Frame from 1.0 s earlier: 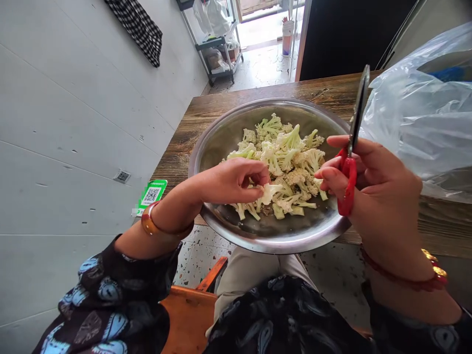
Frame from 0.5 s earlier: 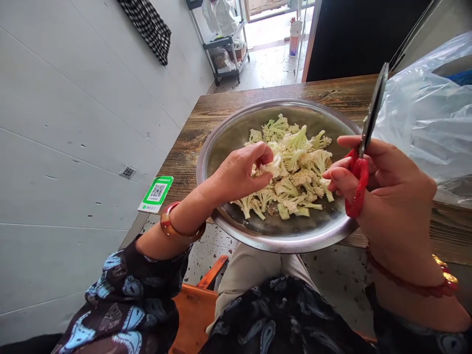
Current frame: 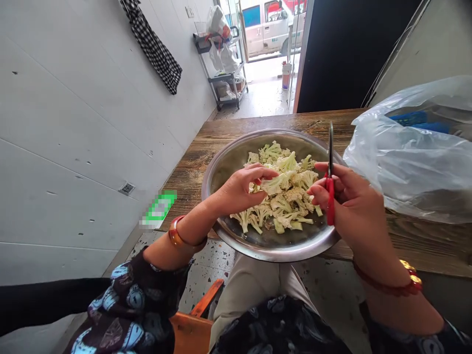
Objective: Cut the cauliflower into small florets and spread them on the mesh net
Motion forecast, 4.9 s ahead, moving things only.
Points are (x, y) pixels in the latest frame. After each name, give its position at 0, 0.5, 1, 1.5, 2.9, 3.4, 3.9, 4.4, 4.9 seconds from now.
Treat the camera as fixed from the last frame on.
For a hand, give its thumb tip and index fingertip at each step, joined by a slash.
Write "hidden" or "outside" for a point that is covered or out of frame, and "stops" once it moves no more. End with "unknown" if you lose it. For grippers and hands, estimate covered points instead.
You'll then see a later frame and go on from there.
red-handled scissors: (330, 181) (346, 198) (370, 196) (383, 191) (354, 201) (359, 198) (356, 197) (353, 194) (350, 193)
pale green cauliflower floret: (280, 180) (297, 185) (330, 198) (336, 194) (272, 161) (262, 173) hidden hidden hidden
branching cauliflower floret: hidden hidden hidden hidden (298, 184) (298, 184) (283, 187) (285, 186) (273, 171)
left hand: (265, 194)/(280, 179) (284, 199)/(295, 184) (319, 208)/(340, 199) (331, 213)/(339, 181) (275, 168)/(281, 155) (254, 191)/(263, 185) (272, 182)/(268, 185) (273, 184)/(269, 180) (263, 172)/(260, 181)
right hand: (309, 188)/(314, 166) (325, 206)/(326, 180) (348, 201)/(347, 177) (352, 196)/(359, 172) (329, 207)/(335, 182) (329, 205)/(337, 179) (330, 206)/(337, 180) (328, 202)/(333, 177) (325, 201)/(331, 178)

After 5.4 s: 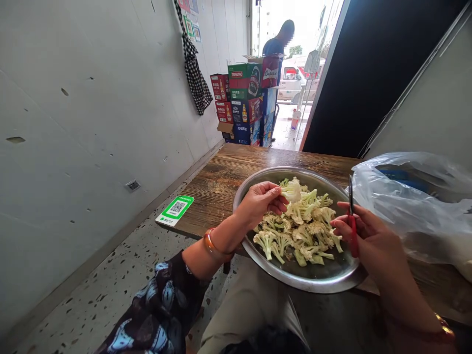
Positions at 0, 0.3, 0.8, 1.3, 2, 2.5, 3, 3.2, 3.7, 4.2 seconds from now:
red-handled scissors: (352, 217) (348, 220) (320, 226) (312, 226) (338, 221) (339, 222) (340, 222) (336, 221) (334, 220) (333, 217)
branching cauliflower floret: (291, 191) (282, 181) (275, 182) (283, 187) (284, 203) hidden hidden hidden hidden hidden
left hand: (287, 186)/(281, 193) (281, 184)/(279, 194) (281, 190)/(280, 197) (294, 199)/(288, 204) (280, 189)/(278, 195) (259, 230)/(263, 222) (270, 229)/(267, 221) (277, 238)/(280, 214) (272, 256)/(300, 245) (280, 220)/(290, 219)
right hand: (332, 221)/(337, 205) (329, 222)/(332, 205) (312, 233)/(309, 216) (303, 231)/(301, 217) (325, 224)/(320, 208) (326, 224)/(322, 208) (329, 224)/(319, 208) (327, 222)/(317, 208) (324, 222)/(315, 207) (323, 221)/(316, 206)

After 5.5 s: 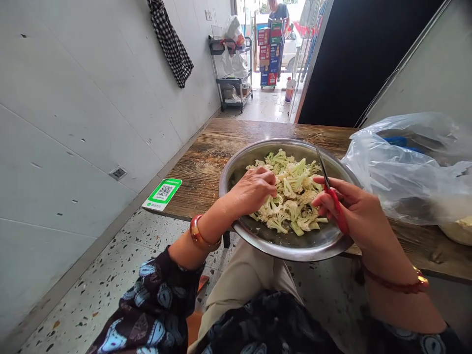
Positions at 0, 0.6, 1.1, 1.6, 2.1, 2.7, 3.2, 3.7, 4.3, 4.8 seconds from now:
red-handled scissors: (330, 191) (330, 192) (328, 190) (332, 189) (340, 170) (328, 176) (320, 196) (311, 203) stops
large long-stemmed cauliflower floret: hidden hidden (283, 181) (292, 178) (312, 169) (303, 187) (276, 161) (276, 158) (280, 160) (282, 160)
left hand: (268, 192)/(275, 199) (265, 201)/(275, 203) (271, 178)/(273, 177) (280, 172)/(279, 169) (310, 181)/(298, 179) (310, 186)/(304, 178) (283, 163)/(267, 156) (283, 162)/(266, 155) (287, 163)/(271, 158) (289, 165)/(271, 159)
right hand: (316, 196)/(313, 180) (316, 196)/(311, 180) (317, 195)/(311, 180) (317, 193)/(316, 177) (323, 174)/(325, 159) (313, 188)/(307, 168) (308, 203)/(306, 185) (304, 217)/(295, 199) (304, 214)/(293, 204) (306, 211)/(295, 204)

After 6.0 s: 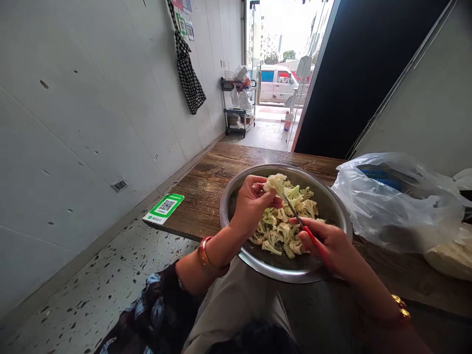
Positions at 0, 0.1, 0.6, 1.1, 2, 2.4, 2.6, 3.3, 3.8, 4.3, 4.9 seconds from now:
red-handled scissors: (302, 225) (301, 225) (302, 223) (304, 225) (313, 206) (317, 206) (319, 207) (318, 204) (329, 202) (329, 209) (334, 206)
large long-stemmed cauliflower floret: (277, 185) (276, 184) (280, 185) (281, 187) (290, 200) (293, 201) (294, 202) (298, 206) (299, 204) (302, 219) hidden
slender cauliflower floret: hidden hidden hidden hidden hidden hidden hidden hidden hidden (269, 196) (268, 212)
left hand: (282, 188)/(268, 184) (281, 188)/(267, 184) (286, 190)/(271, 185) (287, 192)/(272, 186) (296, 203)/(286, 193) (293, 211)/(287, 195) (292, 213)/(287, 196) (293, 219)/(293, 202) (284, 221)/(292, 200) (273, 200)/(274, 189) (265, 222)/(269, 221)
right hand: (295, 233)/(289, 224) (295, 233)/(289, 225) (297, 230)/(288, 224) (298, 230)/(289, 228) (293, 216)/(301, 201) (292, 218)/(305, 201) (293, 216)/(306, 202) (297, 218)/(307, 198) (307, 212)/(316, 198) (307, 220)/(316, 199) (315, 216)/(319, 200)

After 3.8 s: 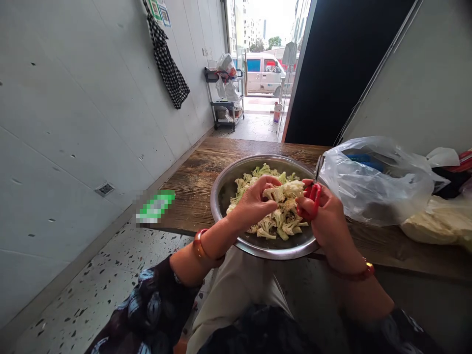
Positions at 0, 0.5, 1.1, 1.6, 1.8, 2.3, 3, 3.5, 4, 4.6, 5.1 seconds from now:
red-handled scissors: (315, 187) (315, 193) (320, 190) (321, 189) (320, 190) (319, 191) (316, 192) (299, 198) (291, 200) (309, 193) (297, 200)
large long-stemmed cauliflower floret: (288, 191) (291, 205) hidden hidden hidden hidden hidden hidden hidden hidden hidden
slender cauliflower floret: hidden (259, 186) (258, 202) (257, 203) (260, 202) hidden hidden hidden hidden hidden hidden
white-headed cauliflower floret: hidden hidden hidden hidden hidden hidden (249, 219) (265, 204) (278, 215) (287, 220) (282, 212)
left hand: (274, 208)/(280, 188) (263, 189)/(263, 179) (257, 212)/(261, 211) (254, 207)/(255, 208) (259, 202)/(259, 203) (244, 208)/(244, 207) (250, 214)/(253, 214) (270, 201)/(270, 201) (272, 211)/(272, 207) (277, 225)/(283, 211) (274, 208)/(278, 204)
right hand: (295, 198)/(303, 184) (295, 205)/(303, 185) (302, 201)/(306, 186) (302, 202)/(307, 185) (303, 203)/(307, 185) (301, 202)/(306, 187) (300, 202)/(304, 188) (285, 208)/(288, 191) (278, 212)/(282, 192) (291, 208)/(296, 190) (284, 213)/(286, 196)

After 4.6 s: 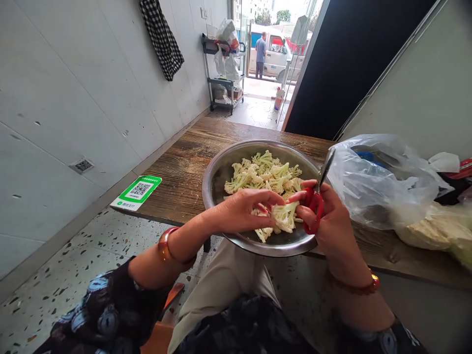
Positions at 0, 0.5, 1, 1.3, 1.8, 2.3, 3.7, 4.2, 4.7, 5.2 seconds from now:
red-handled scissors: (317, 192) (302, 198) (314, 191) (318, 194) (310, 196) (321, 185) (320, 187) (318, 186) (318, 185) (354, 187)
white-headed cauliflower floret: (285, 216) (280, 207) (271, 207) (280, 225) stops
short-stemmed cauliflower floret: hidden hidden hidden hidden hidden (274, 165) (292, 165) (292, 163) (285, 157) (290, 178)
left hand: (279, 225)/(286, 209) (277, 206)/(280, 201) (269, 217)/(271, 206) (275, 216)/(273, 212) (271, 151)/(272, 155) (269, 158)/(273, 158) (294, 163)/(286, 157) (292, 150)/(284, 157) (284, 149)/(274, 157) (278, 175)/(280, 176)
right hand: (295, 206)/(301, 186) (285, 211)/(289, 192) (296, 198)/(299, 187) (299, 198)/(303, 187) (294, 201)/(298, 186) (304, 189)/(306, 180) (300, 189)/(305, 179) (299, 187)/(306, 179) (300, 188)/(305, 178) (334, 185)/(341, 181)

